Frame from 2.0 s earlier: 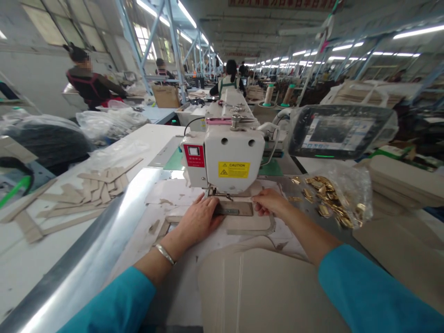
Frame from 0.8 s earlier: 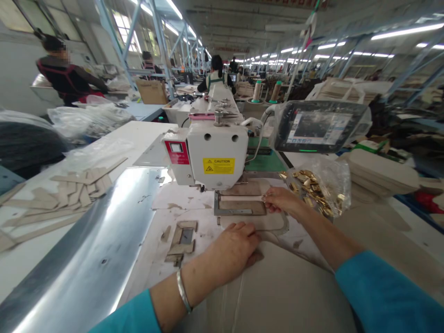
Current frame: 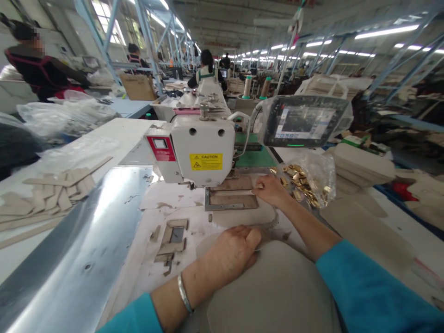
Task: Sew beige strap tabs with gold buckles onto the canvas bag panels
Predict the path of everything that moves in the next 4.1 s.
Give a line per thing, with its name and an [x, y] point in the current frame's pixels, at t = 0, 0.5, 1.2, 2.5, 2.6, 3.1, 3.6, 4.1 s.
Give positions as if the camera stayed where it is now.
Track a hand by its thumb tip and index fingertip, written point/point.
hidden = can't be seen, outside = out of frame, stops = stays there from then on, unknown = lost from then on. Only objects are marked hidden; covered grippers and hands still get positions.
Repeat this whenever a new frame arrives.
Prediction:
beige canvas panel with buckle tab: [244, 207] [278, 201] hidden hidden hidden hidden hidden hidden
left hand: [251, 251]/[255, 248] [248, 247]/[254, 248] [245, 241]/[250, 243] [252, 258]/[236, 228] [251, 257]/[233, 227] [246, 253]/[235, 225] [246, 248]/[236, 229] [245, 245]/[235, 234]
right hand: [255, 189]/[257, 188] [273, 185]/[280, 184] unknown

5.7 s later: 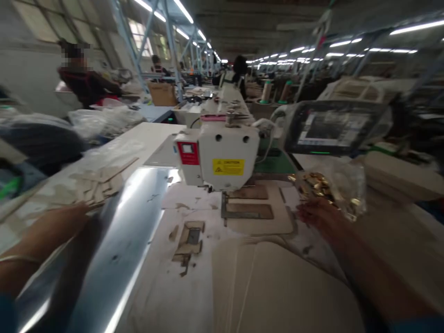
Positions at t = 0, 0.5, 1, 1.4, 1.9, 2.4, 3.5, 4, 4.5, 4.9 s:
beige strap tab: hidden [241, 219] [270, 210] [265, 203] [260, 201] [258, 202] [259, 201] [258, 202] [254, 202] [253, 201]
gold buckle: [302, 205] [277, 209] [276, 212] [277, 203] [271, 199] stops
right hand: [308, 206]/[308, 205] [280, 209]/[275, 207] [277, 221]/[270, 218] [273, 201]/[279, 207] [265, 199]/[273, 202] [264, 201]/[277, 206] [268, 200]/[273, 198] [263, 203]/[273, 200] [268, 201]/[273, 201] [268, 203]/[274, 204]

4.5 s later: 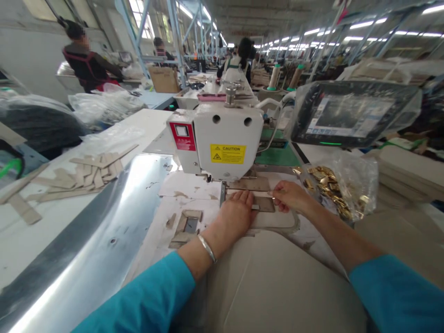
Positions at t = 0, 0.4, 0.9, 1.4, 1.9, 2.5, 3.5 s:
beige rounded canvas panel: [264, 206] [264, 206] [264, 206] [237, 206] [221, 201] [247, 201] [261, 201]
beige strap tab: [254, 193] [253, 193] [251, 193] [231, 191] [216, 186] [239, 188] [251, 188]
gold buckle: [273, 195] [274, 194] [271, 194] [250, 192] [234, 187] [259, 188] [273, 190]
left hand: [255, 211]/[253, 195] [244, 210]/[241, 198] [238, 210]/[237, 202] [218, 207]/[216, 200] [202, 202]/[201, 196] [148, 135]/[146, 114] [151, 149]/[161, 139]
right hand: [269, 194]/[274, 193] [269, 195]/[274, 196] [271, 194]/[275, 198] [249, 192]/[253, 197] [233, 189]/[235, 192] [259, 190]/[260, 192] [270, 191]/[274, 195]

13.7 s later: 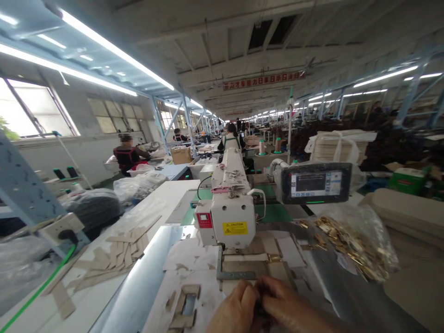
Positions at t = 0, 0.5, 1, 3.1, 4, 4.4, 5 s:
metal bobbin case: [257, 294] [221, 293] hidden hidden hidden hidden hidden
empty silver bobbin: [276, 284] [286, 281] [292, 239] [234, 173] [230, 174] [229, 173] hidden
bobbin wound with thread: hidden hidden hidden hidden [227, 146] [237, 155] [252, 168]
left hand: [254, 322]/[258, 304] [206, 255]/[194, 260] [245, 175]/[232, 174] unknown
right hand: [255, 301]/[255, 298] [286, 277]/[278, 275] [292, 236]/[286, 237] [238, 172]/[231, 171] [243, 174]/[231, 174] [241, 155]/[234, 156] [249, 164]/[252, 171]

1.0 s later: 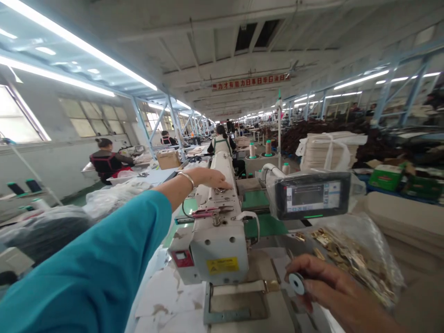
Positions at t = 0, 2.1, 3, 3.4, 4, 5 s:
empty silver bobbin: [296, 284] [221, 189] [217, 190] [214, 191] hidden hidden
bobbin wound with thread: hidden hidden [211, 158] [223, 168] [242, 184] [252, 201]
right hand: [295, 279]/[288, 278] [226, 186]/[218, 185] [232, 189]/[219, 188] [228, 168]/[221, 169] [239, 180]/[243, 188] [249, 196]/[250, 207]

